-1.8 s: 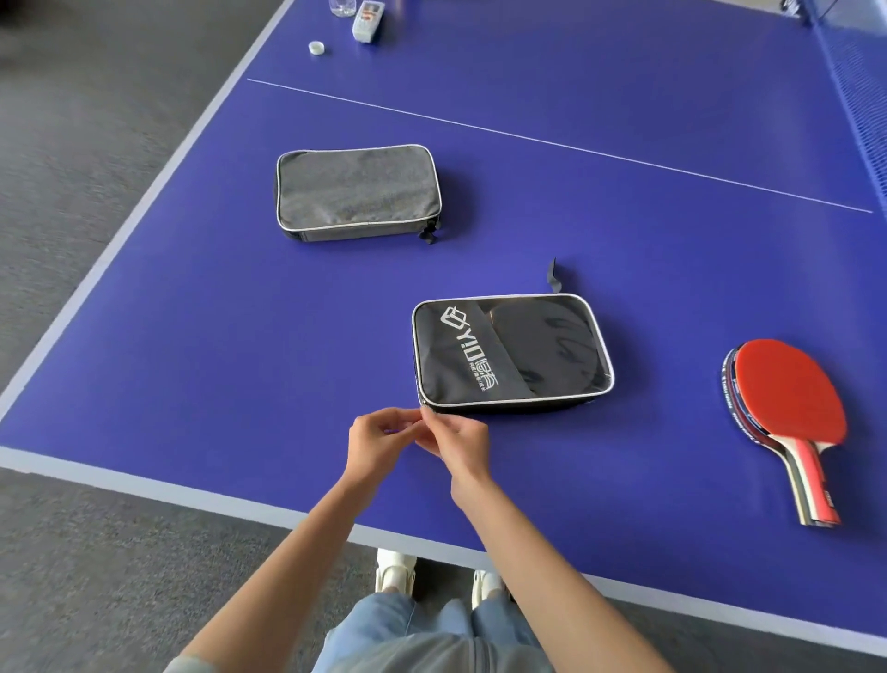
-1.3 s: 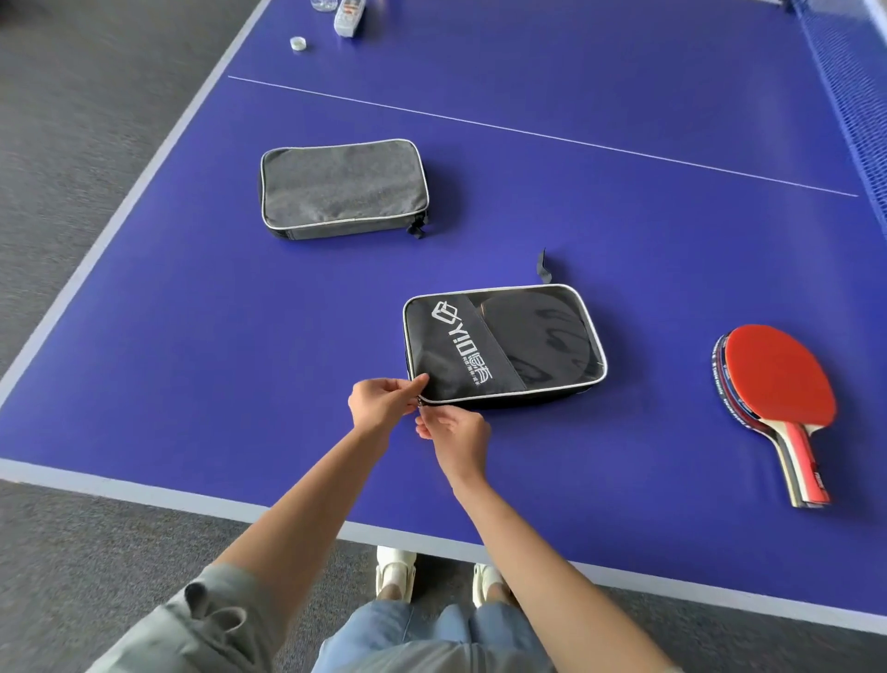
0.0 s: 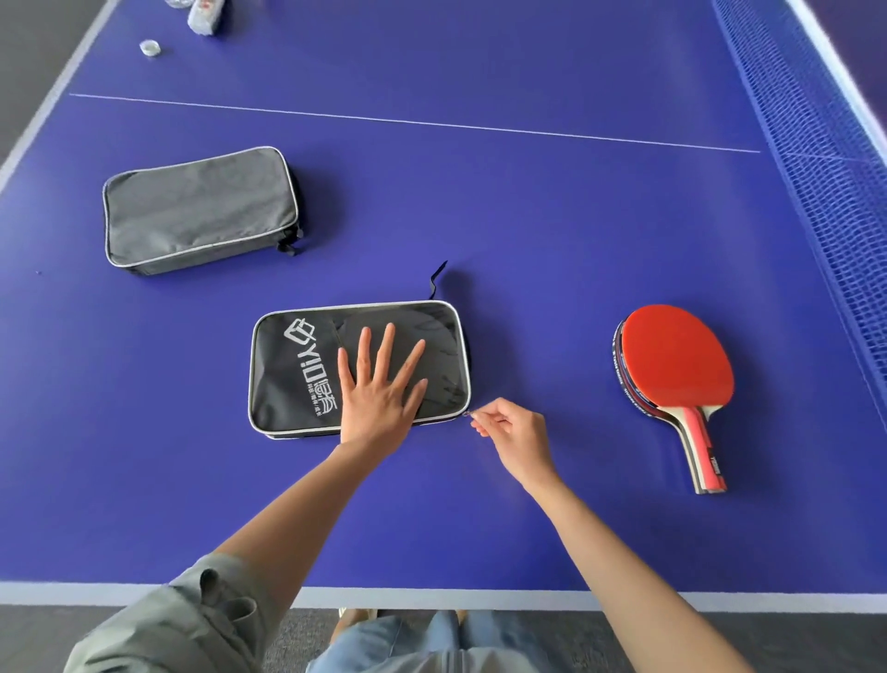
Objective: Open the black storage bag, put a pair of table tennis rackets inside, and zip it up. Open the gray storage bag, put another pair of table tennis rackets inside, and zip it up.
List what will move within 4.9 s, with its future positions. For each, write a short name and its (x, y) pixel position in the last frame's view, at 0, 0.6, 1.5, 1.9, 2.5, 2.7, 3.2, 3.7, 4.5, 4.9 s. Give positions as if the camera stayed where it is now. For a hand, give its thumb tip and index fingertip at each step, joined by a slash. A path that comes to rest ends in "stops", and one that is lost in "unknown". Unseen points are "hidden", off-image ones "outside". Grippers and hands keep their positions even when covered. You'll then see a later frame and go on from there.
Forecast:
black storage bag with white logo: (360, 368) (358, 377) (353, 377) (303, 388) (228, 382) stops
gray storage bag: (201, 210) (201, 210) (201, 210) (201, 210) (201, 210) (201, 210) (200, 206) (247, 211) (489, 379) (493, 384)
left hand: (420, 381)/(416, 341) (454, 360)/(441, 321) (382, 360)/(371, 327) (301, 384)/(305, 346) (224, 373)/(233, 342) (193, 317)/(196, 295) (153, 232)/(140, 214) (201, 238)/(182, 210) (423, 393)/(409, 354) (386, 392)/(384, 368)
right hand: (479, 415)/(478, 423) (485, 386)/(486, 396) (419, 334)/(424, 306) (307, 405)/(324, 361) (244, 380)/(254, 345) (265, 315)/(269, 287) (264, 207)/(275, 183) (312, 223)/(324, 197) (551, 408)/(573, 376) (597, 422)/(600, 397)

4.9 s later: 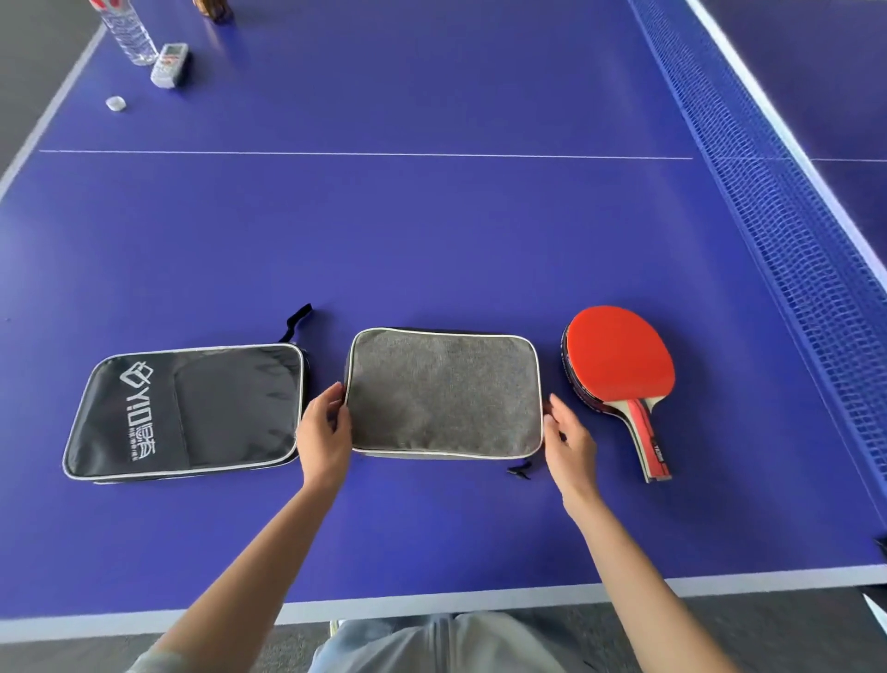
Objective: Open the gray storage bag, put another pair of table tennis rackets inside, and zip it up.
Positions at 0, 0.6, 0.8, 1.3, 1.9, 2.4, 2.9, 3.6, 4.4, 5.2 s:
gray storage bag: (443, 393) (442, 398) (443, 398) (437, 391) (436, 400) (422, 407) (421, 406) (407, 417) (414, 422) (421, 460)
left hand: (342, 408)/(339, 385) (356, 430)/(340, 410) (358, 434)/(349, 392) (477, 422)/(470, 381) (476, 435)/(472, 392) (490, 419)/(478, 378) (486, 421)/(474, 382) (464, 388)/(445, 351) (478, 409)/(473, 371) (504, 418)/(475, 379)
right hand: (546, 421)/(548, 397) (547, 455)/(537, 429) (541, 468)/(532, 435) (530, 456)/(528, 445) (547, 390)/(539, 389) (502, 476)/(500, 478) (532, 419)/(529, 424) (491, 426)/(492, 433) (514, 359)/(516, 365) (518, 387)/(522, 389)

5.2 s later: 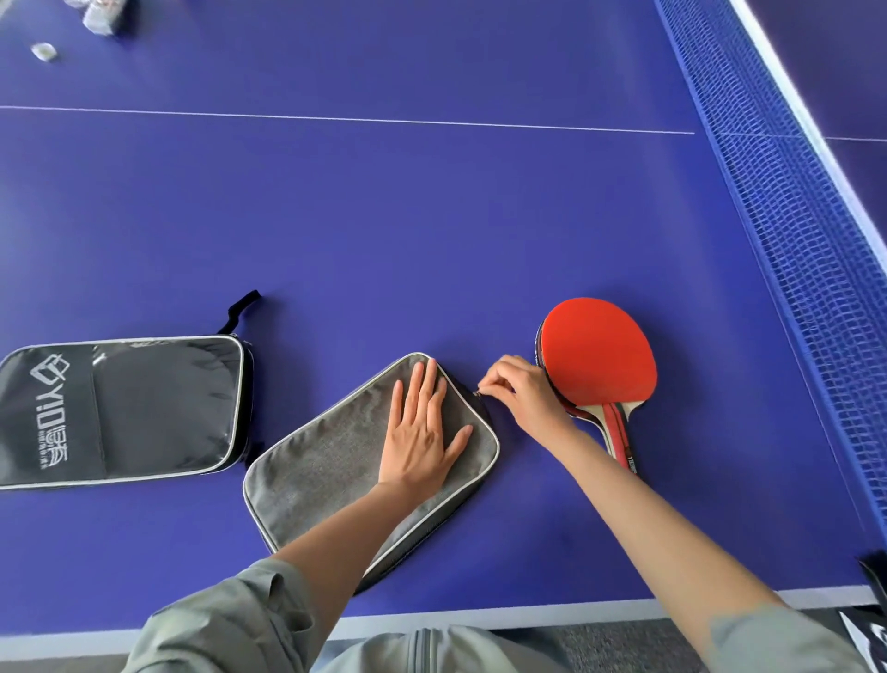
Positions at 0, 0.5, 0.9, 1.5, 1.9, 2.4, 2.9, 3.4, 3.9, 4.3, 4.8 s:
gray storage bag: (371, 469) (373, 475) (358, 465) (360, 466) (348, 436) (340, 435) (376, 433) (383, 430) stops
pair of red table tennis rackets: (597, 370) (597, 370) (597, 370) (597, 370) (597, 370) (597, 370) (597, 370) (597, 370) (593, 373) (590, 371) (528, 353)
left hand: (466, 423)/(437, 378) (483, 465)/(438, 377) (436, 506)/(414, 428) (388, 390)/(402, 372) (298, 330)/(310, 268) (295, 352)/(308, 301) (320, 400)/(314, 363) (399, 389)/(398, 347) (570, 366)/(543, 325) (568, 359)/(535, 320) (499, 327)/(476, 281)
right hand: (485, 387)/(489, 390) (445, 356)/(445, 353) (493, 430)/(485, 417) (460, 434)/(458, 398) (485, 379)/(466, 341) (404, 396)/(433, 356) (449, 396)/(470, 352) (474, 381)/(484, 347) (609, 357)/(644, 335) (625, 363)/(647, 339) (561, 352)/(586, 331)

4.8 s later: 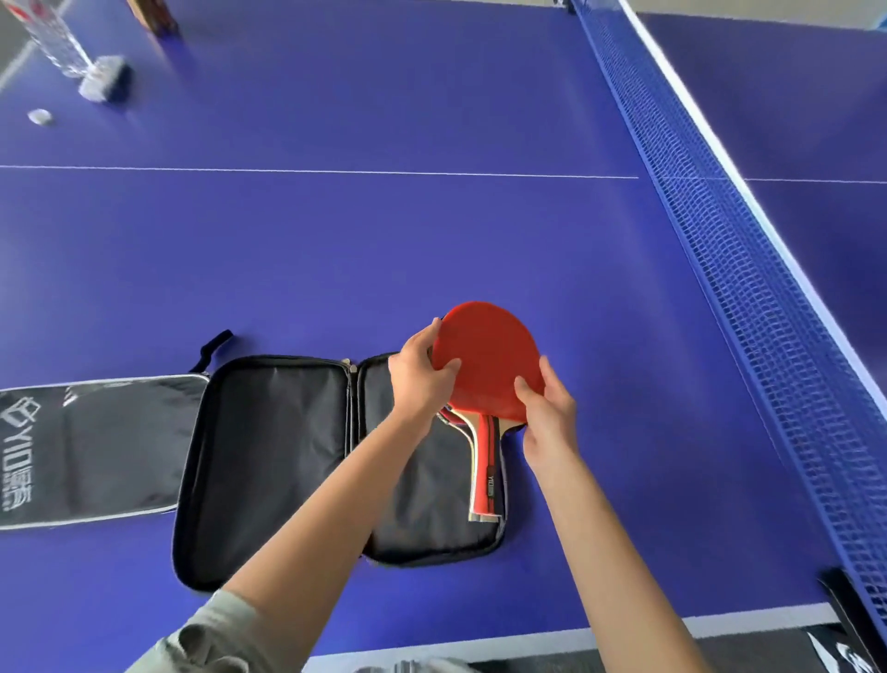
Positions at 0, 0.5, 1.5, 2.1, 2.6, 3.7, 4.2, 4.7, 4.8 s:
gray storage bag: (349, 461) (349, 461) (349, 461) (352, 458) (415, 455) (425, 457) stops
pair of red table tennis rackets: (485, 382) (422, 421) (420, 429) (419, 427) (433, 426) hidden hidden hidden hidden
left hand: (455, 358)/(434, 316) (385, 417)/(360, 377) (257, 413)/(230, 374) (244, 402)/(204, 379) (333, 342)/(366, 347) (466, 396)/(442, 360) stops
right hand: (516, 380)/(541, 360) (454, 410)/(475, 380) (387, 437)/(396, 399) (387, 438)/(396, 404) (432, 368)/(397, 382) (427, 326)/(416, 325) (368, 351)/(354, 368) (380, 343)/(376, 344) (401, 336)/(396, 337)

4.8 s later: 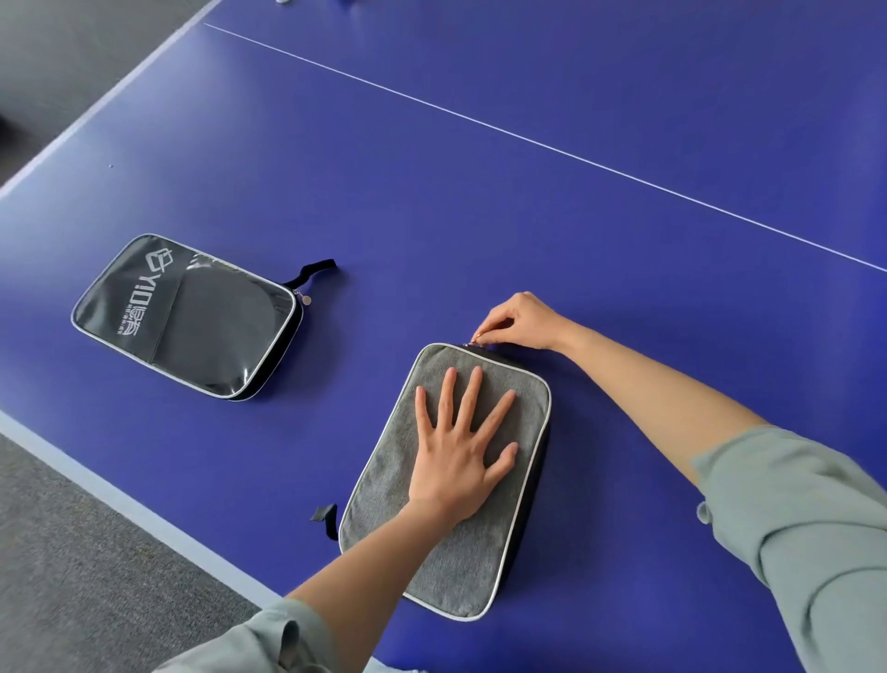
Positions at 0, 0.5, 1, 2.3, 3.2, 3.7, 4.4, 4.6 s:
gray storage bag: (446, 477) (445, 474) (443, 472) (426, 454) (413, 452) stops
left hand: (512, 440)/(507, 390) (513, 442)/(506, 391) (516, 449)/(512, 394) (484, 426)/(489, 388) (524, 454)/(510, 421) (525, 433)/(520, 430) (523, 427)/(523, 418) (523, 426)/(518, 427)
right hand: (480, 341)/(475, 339) (564, 408)/(559, 403) (555, 485)/(546, 479) (533, 507)/(534, 517) (556, 433)/(558, 438) (541, 434)/(542, 429) (559, 438)/(557, 445) (558, 440)/(559, 447)

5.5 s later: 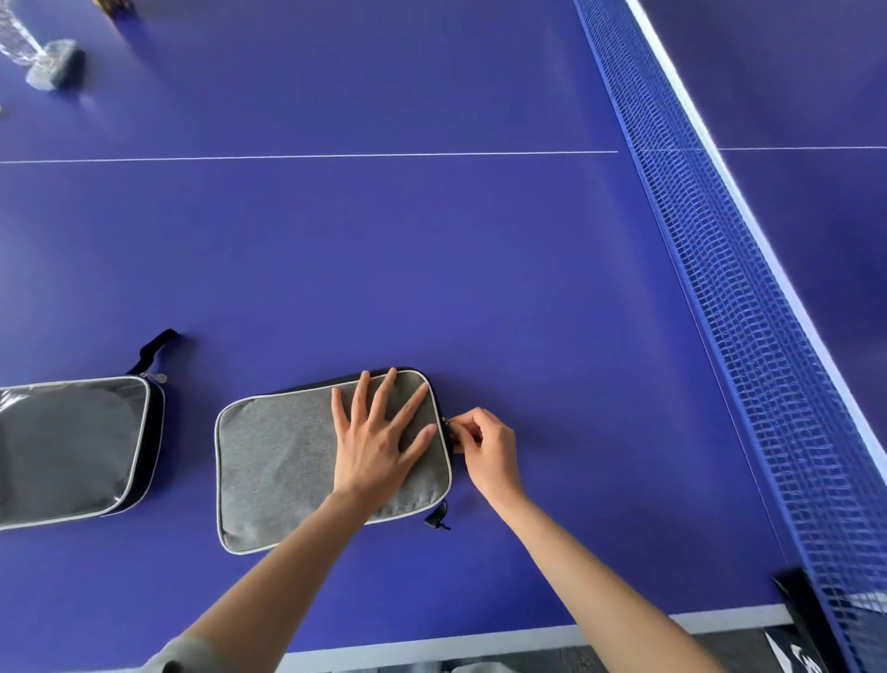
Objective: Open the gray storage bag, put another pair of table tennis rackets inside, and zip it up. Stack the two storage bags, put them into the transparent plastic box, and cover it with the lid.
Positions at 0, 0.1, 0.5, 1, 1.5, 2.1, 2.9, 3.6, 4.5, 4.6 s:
gray storage bag: (333, 459) (333, 460) (330, 462) (338, 456) (327, 462) (308, 442) outside outside outside outside
left hand: (429, 426)/(423, 389) (428, 426)/(423, 392) (427, 426)/(423, 392) (329, 497)/(339, 490) (312, 505)/(330, 530) (248, 458)/(262, 473) outside outside outside outside
right hand: (455, 425)/(452, 431) (460, 430)/(457, 438) (456, 502)/(453, 510) (434, 496)/(422, 503) (378, 465)/(395, 485) (353, 466)/(377, 453) (38, 441)/(90, 426) (5, 491)/(87, 471) outside/(60, 492) outside/(64, 485)

